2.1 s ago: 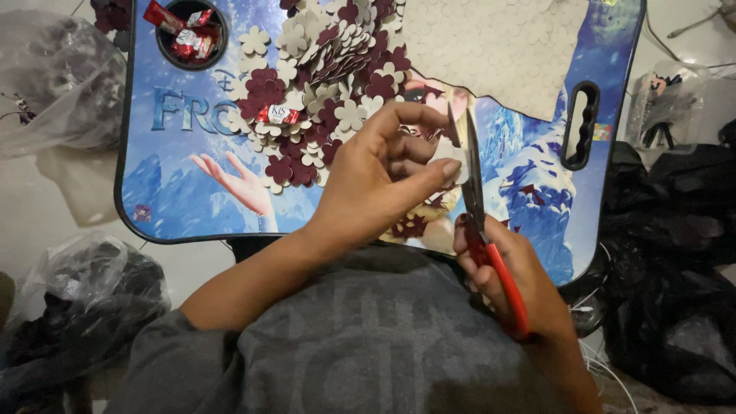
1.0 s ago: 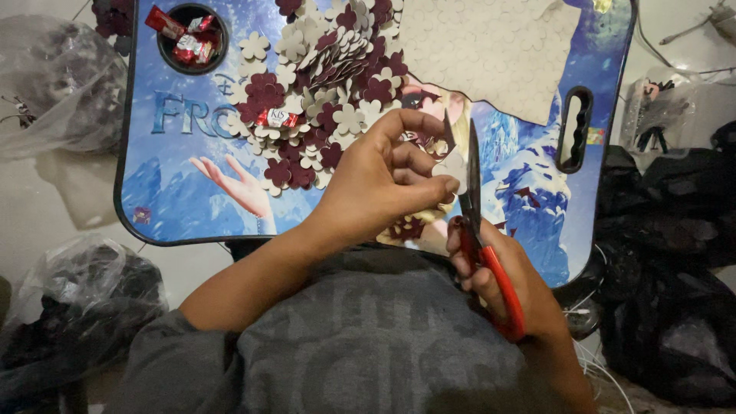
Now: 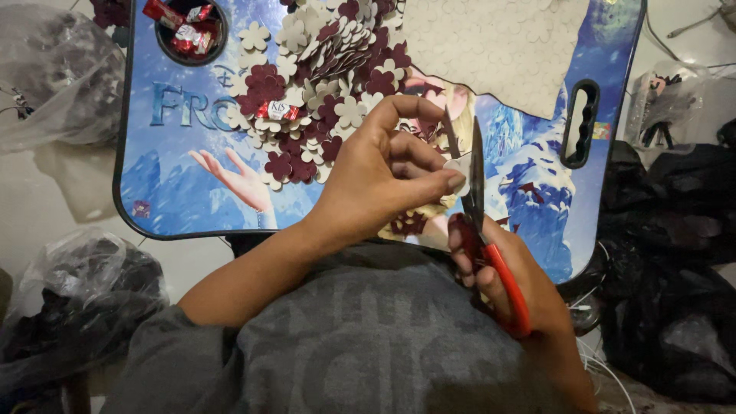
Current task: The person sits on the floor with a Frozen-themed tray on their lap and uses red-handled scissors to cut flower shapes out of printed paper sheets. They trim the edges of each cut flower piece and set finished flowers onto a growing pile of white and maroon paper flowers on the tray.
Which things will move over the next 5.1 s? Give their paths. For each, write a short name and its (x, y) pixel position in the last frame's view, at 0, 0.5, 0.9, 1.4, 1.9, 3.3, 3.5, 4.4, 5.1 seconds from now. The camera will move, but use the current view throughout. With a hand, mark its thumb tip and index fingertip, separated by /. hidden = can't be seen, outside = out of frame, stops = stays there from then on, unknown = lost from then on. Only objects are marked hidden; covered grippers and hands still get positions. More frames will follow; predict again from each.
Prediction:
red-handled scissors: (477, 219) (462, 200) (464, 195) (458, 199) (451, 193) (456, 189) (453, 189) (452, 196) (454, 196)
small white paper flower piece: (459, 173) (445, 160) (454, 157) (445, 165) (440, 162) (452, 161) (450, 163) (448, 174) (445, 173)
left hand: (456, 179)/(439, 116) (444, 155)/(429, 94) (444, 164)/(431, 114) (440, 160)/(437, 142) (435, 157)/(434, 142) (447, 163)/(445, 142) (446, 157)/(445, 142) (443, 167)/(443, 152) (436, 164)/(441, 151)
right hand: (484, 271)/(447, 243) (462, 238)/(447, 224) (473, 236)/(433, 207) (467, 245)/(426, 201) (461, 237)/(421, 196) (462, 233)/(431, 194) (455, 231)/(428, 194) (458, 244)/(427, 176) (461, 241)/(424, 207)

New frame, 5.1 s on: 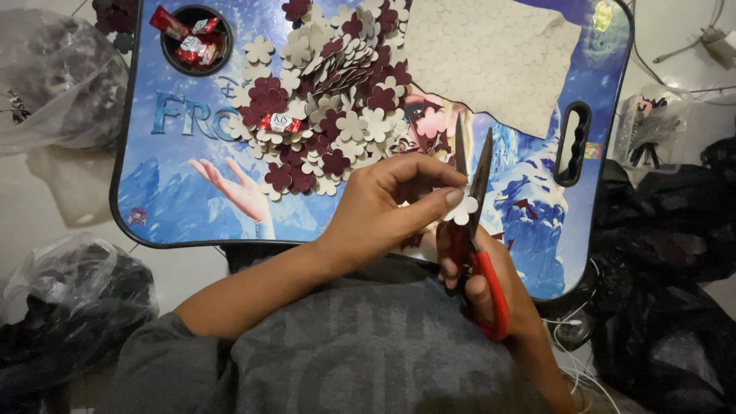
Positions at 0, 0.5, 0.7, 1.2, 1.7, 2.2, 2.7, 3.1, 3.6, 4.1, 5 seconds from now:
small white paper flower piece: (462, 206) (456, 201) (453, 198) (457, 191) (455, 201) (449, 193) (444, 181) (446, 174) (451, 188) (451, 189) (439, 184)
left hand: (455, 196)/(459, 182) (447, 192)/(444, 148) (444, 186)/(439, 139) (458, 193)/(442, 135) (461, 205)/(447, 136) (451, 202)/(439, 136) (439, 190)/(428, 124) (447, 185)/(433, 128) (453, 200)/(443, 141) (451, 198)/(440, 135) (434, 185)/(418, 122)
right hand: (482, 283)/(435, 237) (483, 285)/(445, 256) (485, 284)/(447, 260) (475, 278)/(442, 245) (487, 290)/(438, 242) (487, 290)/(447, 262) (488, 288)/(451, 267) (475, 280)/(436, 246) (476, 290)/(436, 229) (477, 283)/(438, 251) (478, 290)/(446, 273)

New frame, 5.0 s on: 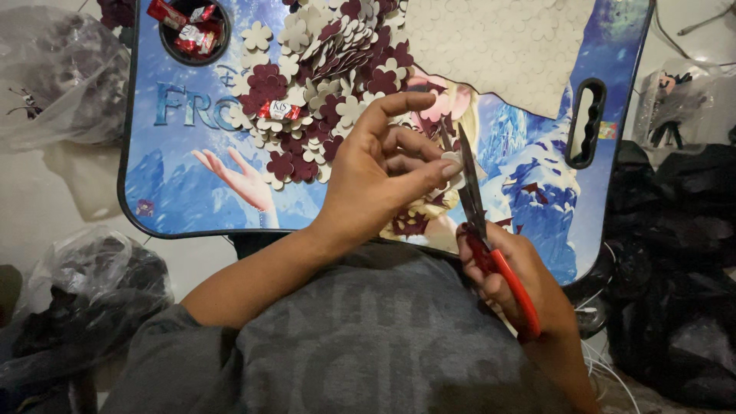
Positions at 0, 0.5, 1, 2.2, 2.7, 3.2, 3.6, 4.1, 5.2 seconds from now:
small white paper flower piece: (453, 168) (451, 170) (461, 177) (479, 186) (478, 196) (469, 197) (461, 191) (460, 189) (462, 178)
left hand: (448, 169)/(430, 103) (442, 166)/(426, 107) (456, 183)/(443, 127) (470, 190)/(470, 167) (470, 199)/(472, 175) (465, 189)/(473, 169) (458, 183)/(454, 150) (456, 189)/(453, 149) (466, 190)/(456, 136)
right hand: (497, 277)/(462, 260) (494, 279)/(467, 264) (497, 273)/(438, 233) (493, 272)/(447, 194) (500, 275)/(444, 190) (494, 270)/(451, 244) (495, 272)/(447, 239) (494, 272)/(452, 245) (490, 272)/(450, 227)

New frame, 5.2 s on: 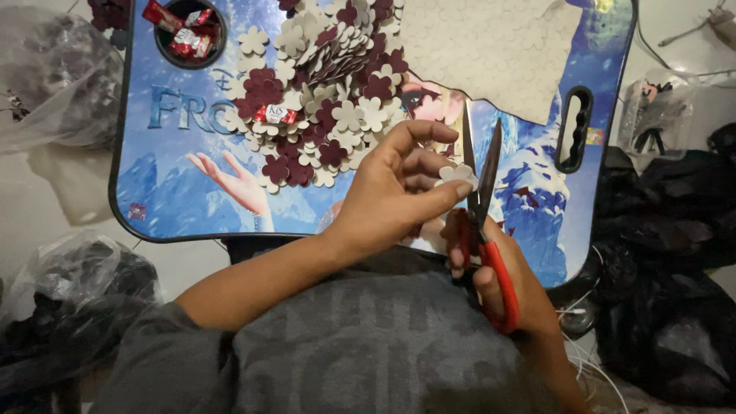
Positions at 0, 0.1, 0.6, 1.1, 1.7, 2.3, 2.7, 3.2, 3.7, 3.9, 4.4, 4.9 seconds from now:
small white paper flower piece: (458, 179) (458, 182) (455, 177) (452, 169) (458, 181) (452, 177) (462, 186) (476, 190) (478, 190) (475, 189) (477, 202) (476, 200)
left hand: (462, 191)/(452, 137) (464, 192)/(454, 140) (456, 190)/(446, 132) (447, 173)/(433, 121) (452, 185)/(440, 128) (447, 178)/(432, 119) (459, 191)/(447, 152) (468, 199)/(463, 167) (477, 204)/(469, 187) (474, 200)/(468, 186) stops
right hand: (487, 273)/(445, 229) (489, 275)/(445, 221) (489, 276)/(451, 245) (486, 275)/(454, 255) (488, 278)/(446, 247) (488, 283)/(455, 258) (498, 278)/(436, 233) (510, 283)/(444, 227) (496, 277)/(447, 232) (492, 276)/(445, 229) (493, 288)/(448, 197) (495, 280)/(444, 214)

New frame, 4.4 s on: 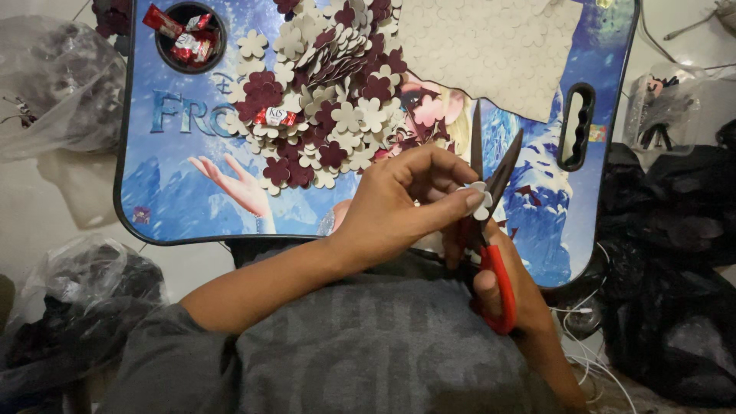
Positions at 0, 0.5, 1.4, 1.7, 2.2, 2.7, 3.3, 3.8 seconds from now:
red-handled scissors: (478, 224) (481, 224) (480, 225) (488, 219) (528, 190) (515, 185) (514, 188) (511, 227)
small white paper flower piece: (477, 200) (476, 199) (464, 200) (449, 190) hidden hidden hidden hidden
paper sheet with flower outlines: (489, 47) (489, 47) (489, 47) (489, 47) (489, 47) (488, 29) (503, 85) (465, 82)
left hand: (472, 200)/(470, 185) (471, 199)/(470, 182) (457, 191)/(461, 181) (444, 178)/(452, 165) (372, 109)/(367, 81) outside (436, 79)/(425, 28) (433, 110)/(440, 63)
right hand: (493, 287)/(449, 196) (495, 279)/(445, 213) (493, 280)/(465, 259) (494, 270)/(475, 251) (573, 226)/(495, 225) (556, 215)/(483, 223) (550, 218)/(482, 224) (539, 274)/(481, 246)

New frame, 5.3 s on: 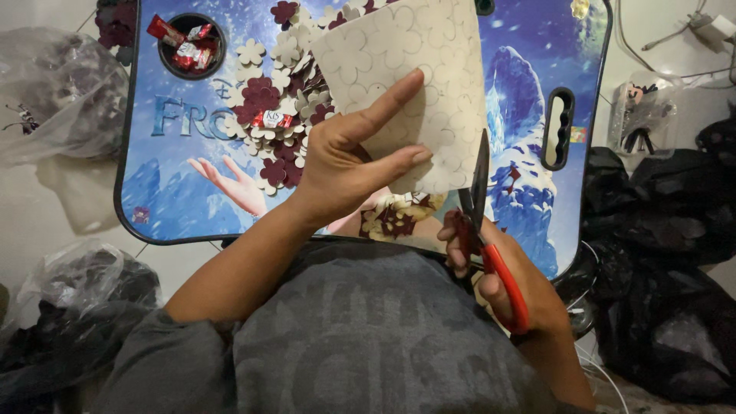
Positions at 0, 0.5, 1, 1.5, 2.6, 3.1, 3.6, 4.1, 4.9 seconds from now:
paper sheet with flower outlines: (408, 94) (408, 94) (405, 96) (412, 110) (423, 112) (429, 142) (436, 147) (434, 143) (444, 138)
left hand: (422, 161)/(416, 85) (421, 161)/(415, 84) (418, 161)/(414, 85) (427, 176)/(423, 109) (418, 174)/(417, 102) (430, 178)/(428, 105) (438, 188)/(435, 113) (441, 190)/(434, 119) (434, 188)/(426, 112)
right hand: (491, 282)/(440, 233) (493, 282)/(453, 252) (485, 289)/(459, 258) (490, 283)/(440, 240) (489, 281)/(461, 261) (486, 284)/(446, 253) (489, 278)/(446, 254) (491, 275)/(430, 223) (491, 271)/(437, 241)

